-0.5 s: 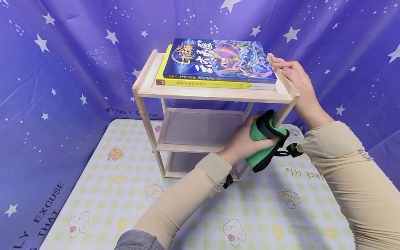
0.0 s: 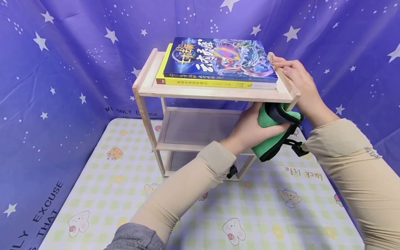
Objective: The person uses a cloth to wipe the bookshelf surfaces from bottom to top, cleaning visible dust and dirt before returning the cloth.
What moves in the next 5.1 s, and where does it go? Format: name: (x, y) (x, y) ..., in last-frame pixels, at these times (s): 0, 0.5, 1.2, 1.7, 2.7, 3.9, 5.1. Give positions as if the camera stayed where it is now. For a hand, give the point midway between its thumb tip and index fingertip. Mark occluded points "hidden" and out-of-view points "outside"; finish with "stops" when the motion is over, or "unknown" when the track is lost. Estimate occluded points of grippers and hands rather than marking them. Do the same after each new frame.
green cloth with black trim: (275, 131) (271, 135) (264, 143) (261, 147) (256, 147) (250, 173) (244, 172)
left hand: (287, 108) (281, 121) (274, 131) (269, 136) (260, 147) (254, 174) (251, 161)

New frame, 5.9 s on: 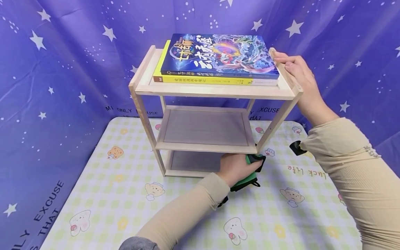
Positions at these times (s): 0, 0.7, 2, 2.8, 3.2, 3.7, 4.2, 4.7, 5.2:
green cloth with black trim: (249, 172) (248, 173) (241, 180) (237, 179) (235, 177) (236, 176) (238, 179) (240, 181) (241, 181)
left hand: (263, 158) (260, 158) (253, 166) stops

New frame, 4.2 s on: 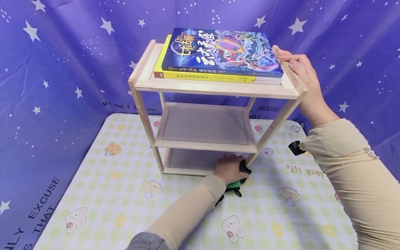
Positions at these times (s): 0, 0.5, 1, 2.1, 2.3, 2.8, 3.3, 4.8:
green cloth with black trim: (237, 178) (239, 180) (240, 180) (245, 178) (247, 176) (250, 173) (250, 173) (240, 178)
left hand: (252, 169) (250, 169) (251, 167) (257, 159) (258, 158) (261, 157) (261, 157) (250, 168)

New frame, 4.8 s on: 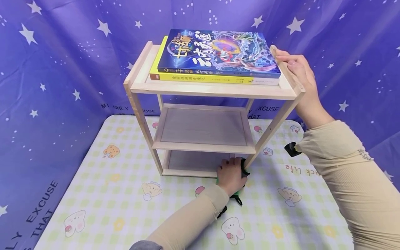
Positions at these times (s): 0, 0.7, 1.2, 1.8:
green cloth with black trim: (239, 179) (233, 179) (226, 176) (198, 177)
left hand: (249, 169) (241, 169) (236, 172) (224, 181)

